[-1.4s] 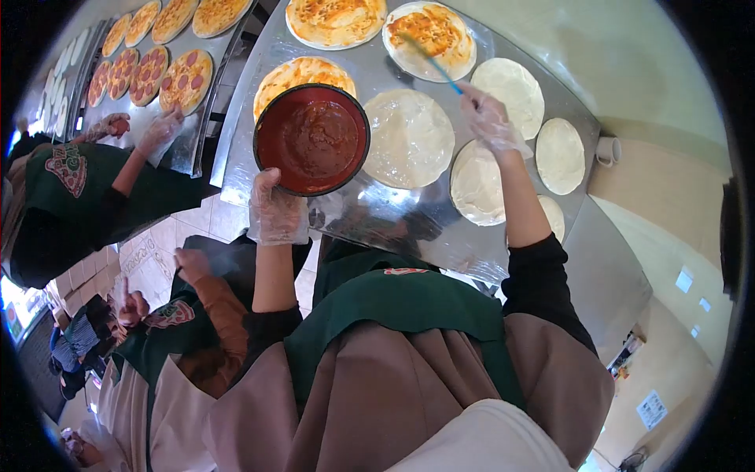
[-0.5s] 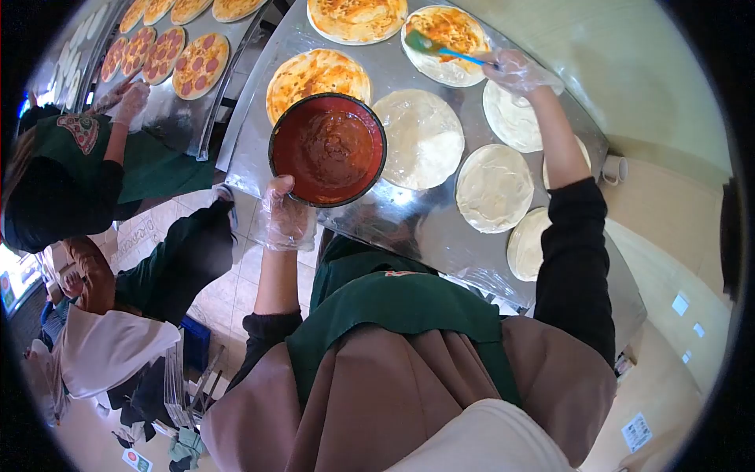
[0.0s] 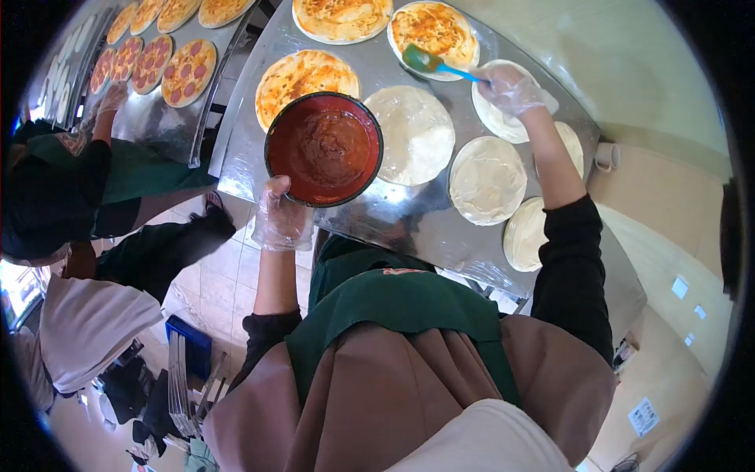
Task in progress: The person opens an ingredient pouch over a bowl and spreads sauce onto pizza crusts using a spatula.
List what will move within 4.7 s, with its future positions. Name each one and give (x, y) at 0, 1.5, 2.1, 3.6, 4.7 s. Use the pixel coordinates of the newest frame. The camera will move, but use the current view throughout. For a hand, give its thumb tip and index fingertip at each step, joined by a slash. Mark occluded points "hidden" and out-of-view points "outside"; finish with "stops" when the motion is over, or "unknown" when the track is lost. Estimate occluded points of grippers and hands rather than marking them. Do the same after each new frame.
red and black sauce bowl: (323, 149) (324, 145) (327, 142) (330, 183) (294, 193)
green spatula with blue handle: (447, 68) (481, 70) (477, 52) (450, 72) (447, 85)
left hand: (283, 178)/(294, 148) (284, 175)/(296, 145) (287, 172)/(297, 142) (295, 221)/(299, 181) (261, 232)/(267, 191)
right hand: (484, 85)/(481, 75) (492, 102)/(495, 100) (480, 80)/(482, 77) (480, 97)/(473, 84) (470, 125)/(471, 114)

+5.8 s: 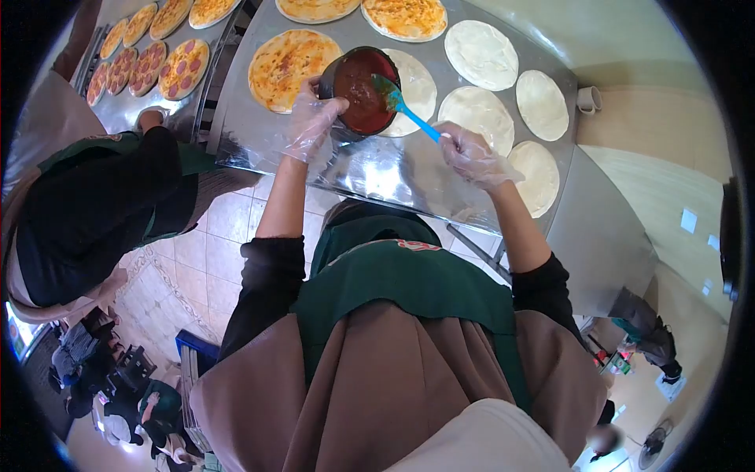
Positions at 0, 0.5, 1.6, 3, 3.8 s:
red and black sauce bowl: (362, 92) (374, 102) (285, 136) (274, 146) (276, 149)
green spatula with blue handle: (408, 111) (419, 137) (398, 121) (389, 116) (448, 118)
left hand: (344, 101)/(325, 80) (355, 108)/(340, 96) (258, 157)/(261, 134) (243, 177)/(246, 153) (247, 177)/(249, 152)
right hand: (444, 142)/(438, 134) (443, 161)/(436, 157) (428, 155)/(427, 143) (432, 131)/(421, 121) (486, 145)/(482, 134)

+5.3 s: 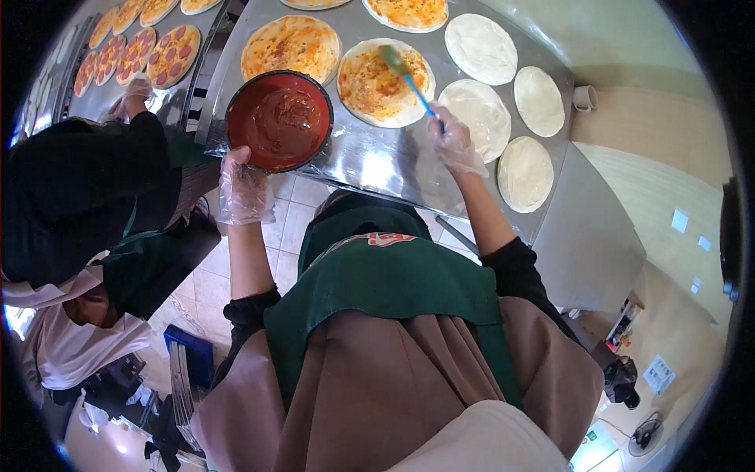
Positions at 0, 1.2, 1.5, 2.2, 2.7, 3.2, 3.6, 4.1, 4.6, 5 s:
red and black sauce bowl: (280, 120) (278, 127) (284, 129) (315, 123) (313, 142) (317, 166) (314, 165) (304, 148) (337, 96) (420, 84)
green spatula with blue handle: (412, 84) (415, 73) (387, 74) (453, 92) (445, 124) (417, 138) (420, 127) (445, 136) (438, 139) (469, 93)
left hand: (243, 149)/(247, 127) (244, 153)/(247, 130) (247, 154)/(252, 132) (279, 148)/(280, 122) (283, 174)/(278, 145) (293, 204)/(283, 169) (289, 205)/(277, 171) (277, 184)/(273, 153) (311, 112)/(302, 97) (404, 82)/(389, 67)
right hand: (427, 124)/(425, 113) (441, 106)/(439, 96) (421, 103)/(417, 89) (473, 124)/(472, 113) (465, 160)/(466, 147) (441, 164)/(432, 161) (444, 164)/(440, 155) (461, 177)/(456, 172) (462, 188)/(460, 179) (498, 139)/(497, 128)

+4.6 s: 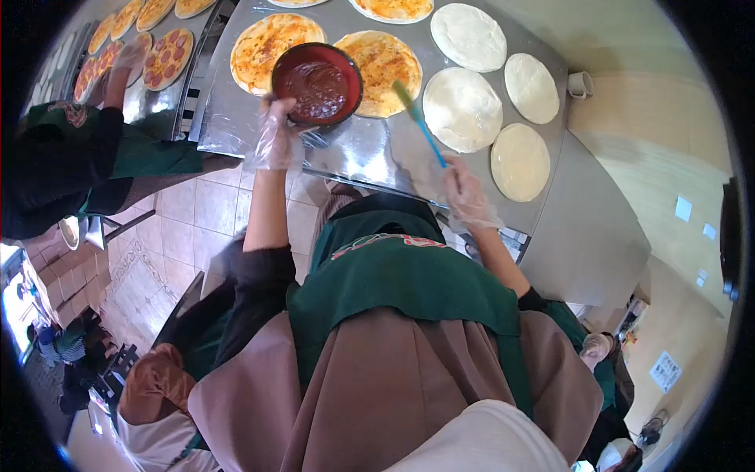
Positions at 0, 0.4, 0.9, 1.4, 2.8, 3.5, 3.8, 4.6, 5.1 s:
red and black sauce bowl: (316, 85) (399, 69) (449, 63) (467, 56) (405, 85) (406, 100) (413, 100) (312, 89) (436, 45)
green spatula with blue handle: (421, 124) (449, 75) (478, 103) (510, 94) (498, 55) (490, 48) (482, 47) stops
left hand: (290, 101)/(283, 89) (381, 66)/(369, 55) (436, 61)/(415, 47) (456, 52)/(450, 51) (379, 95)/(371, 82) (376, 113)/(363, 102) (389, 111)/(374, 99) (304, 135)/(289, 122) (358, 76)/(330, 43)
right hand: (448, 173)/(446, 163) (483, 120)/(481, 108) (497, 126)/(488, 123) (527, 121)/(519, 118) (509, 93)/(508, 82) (502, 75)/(503, 74) (497, 77)/(495, 69) (493, 74)/(491, 69) (493, 75)/(495, 75)

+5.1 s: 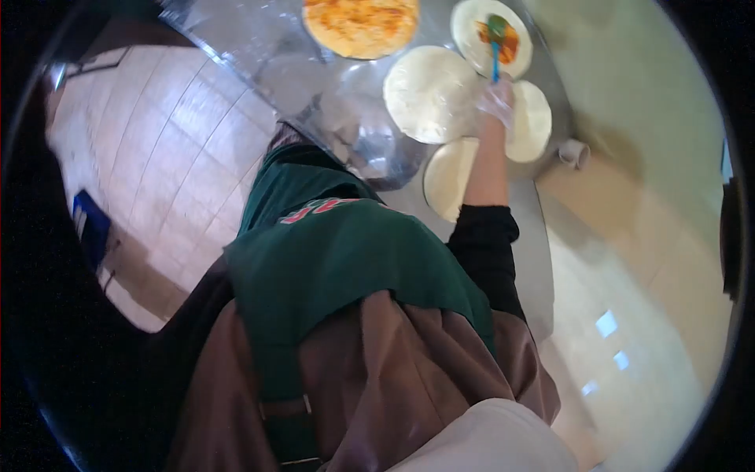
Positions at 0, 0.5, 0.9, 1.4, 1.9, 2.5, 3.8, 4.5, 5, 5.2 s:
red and black sauce bowl: outside (593, 58) (423, 55) (375, 40) (370, 39) (373, 40) (365, 44) (378, 58) (379, 60) (370, 64)
green spatula with blue handle: (495, 50) (494, 26) (488, 47) (480, 56) (489, 31) (512, 36) (521, 78) (533, 73) (535, 66) (501, 85)
left hand: outside (580, 30)/(581, 47) (375, 40)/(388, 32) (326, 37)/(341, 27) (320, 38)/(337, 25) (322, 37)/(340, 25) (314, 48)/(333, 33) (328, 58)/(346, 42) (329, 61)/(345, 45) (320, 67)/(335, 51)
right hand: (489, 80)/(492, 82) (488, 84)/(492, 81) (483, 79)/(487, 81) (484, 95)/(485, 93) (496, 66)/(497, 63) (504, 69)/(507, 64) (537, 117)/(537, 107) (539, 102)/(540, 99) (541, 98)/(542, 95) (510, 122)/(507, 119)

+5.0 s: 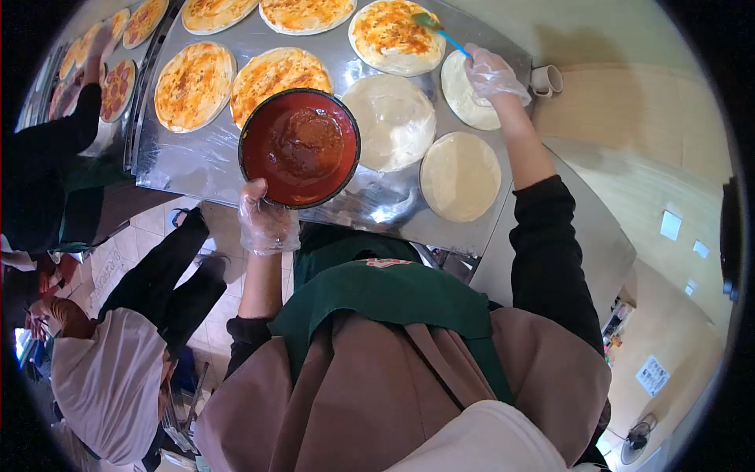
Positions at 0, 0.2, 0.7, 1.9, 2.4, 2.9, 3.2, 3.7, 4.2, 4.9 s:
red and black sauce bowl: (300, 147) (297, 154) (300, 153) (290, 153) (295, 151) (303, 143) (307, 147) (307, 172) (300, 193) (260, 210)
green spatula with blue handle: (444, 35) (428, 77) (400, 96) (434, 63) (467, 64) (429, 90) (427, 49) (414, 19) (424, 29) (401, 43)
left hand: (260, 180)/(268, 152) (258, 187)/(267, 160) (262, 187)/(270, 155) (252, 188)/(260, 157) (258, 187)/(266, 151) (264, 178)/(271, 145) (269, 183)/(273, 149) (275, 213)/(275, 175) (271, 235)/(267, 200) (234, 253)/(233, 221)
right hand: (469, 60)/(470, 57) (458, 105)/(456, 103) (431, 127)/(428, 123) (460, 98)/(458, 87) (490, 99)/(489, 94) (460, 120)/(459, 116) (447, 80)/(448, 73) (430, 45)/(431, 40) (440, 57)/(439, 49) (442, 66)/(434, 57)

